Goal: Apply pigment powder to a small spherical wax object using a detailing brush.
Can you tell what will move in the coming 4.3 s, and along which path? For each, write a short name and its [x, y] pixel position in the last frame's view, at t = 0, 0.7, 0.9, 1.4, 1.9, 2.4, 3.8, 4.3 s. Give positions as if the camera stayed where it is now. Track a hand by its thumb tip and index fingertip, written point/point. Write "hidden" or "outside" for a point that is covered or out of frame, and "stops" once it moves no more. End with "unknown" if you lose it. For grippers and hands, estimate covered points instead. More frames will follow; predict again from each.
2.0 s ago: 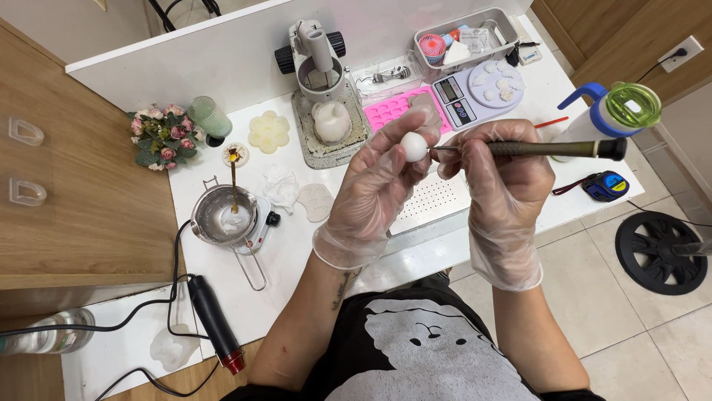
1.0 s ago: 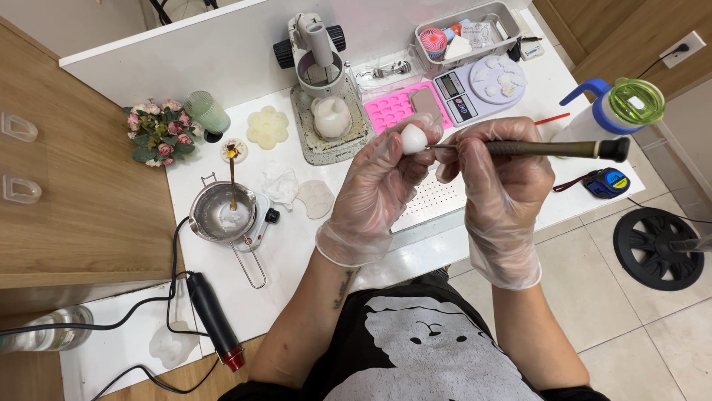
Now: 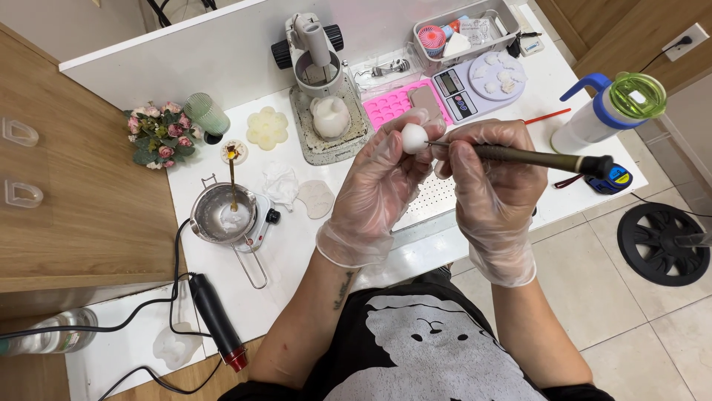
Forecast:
small white wax ball: [414, 138] [412, 136] [414, 139] [415, 141] [410, 138] [413, 139] [475, 96] [488, 90]
olive-handled detailing tool with black cap: [521, 156] [530, 144] [524, 148] [521, 147] [525, 141] [514, 149] [594, 53] [601, 44]
left hand: [389, 137]/[417, 116] [388, 136]/[414, 111] [390, 139]/[415, 119] [393, 142]/[416, 123] [387, 136]/[409, 113] [393, 139]/[409, 120] [461, 101]/[472, 76] [476, 96]/[484, 72]
right hand: [460, 144]/[467, 143] [475, 136]/[477, 138] [466, 141]/[472, 141] [464, 140]/[472, 137] [472, 134]/[476, 138] [455, 142]/[462, 141] [537, 69]/[534, 74] [547, 59]/[542, 64]

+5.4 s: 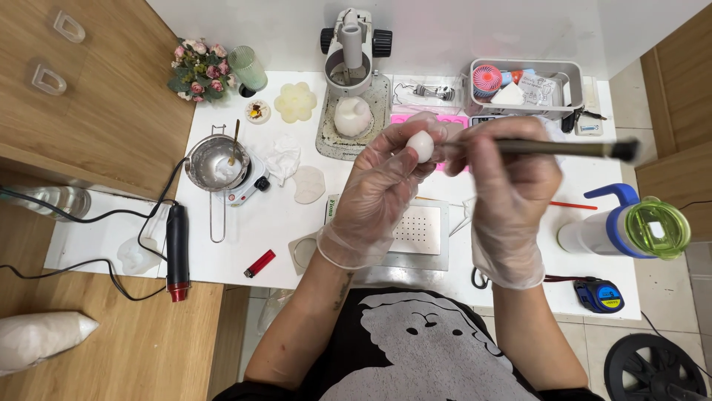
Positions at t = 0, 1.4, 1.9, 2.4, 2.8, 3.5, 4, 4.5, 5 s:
small white wax ball: [421, 146] [391, 165] [412, 162] [378, 157] [290, 188] [329, 180] [348, 175] [348, 169] [348, 169]
olive-handled detailing tool with black cap: [538, 147] [421, 172] [442, 174] [508, 172] [569, 179] [508, 197] [516, 218] [466, 196] [434, 197]
left hand: [408, 151]/[425, 128] [356, 128]/[412, 117] [392, 158]/[420, 148] [360, 152]/[386, 141] [286, 191]/[293, 175] [330, 185]/[327, 167] [348, 178]/[349, 171] [351, 134]/[340, 119] [360, 117]/[356, 105]
right hand: [476, 139]/[480, 144] [382, 183]/[391, 143] [399, 181]/[416, 142] [468, 160]/[477, 131] [556, 169]/[529, 176] [497, 199]/[485, 213] [499, 223]/[491, 232] [458, 207]/[466, 205] [442, 197]/[439, 196]

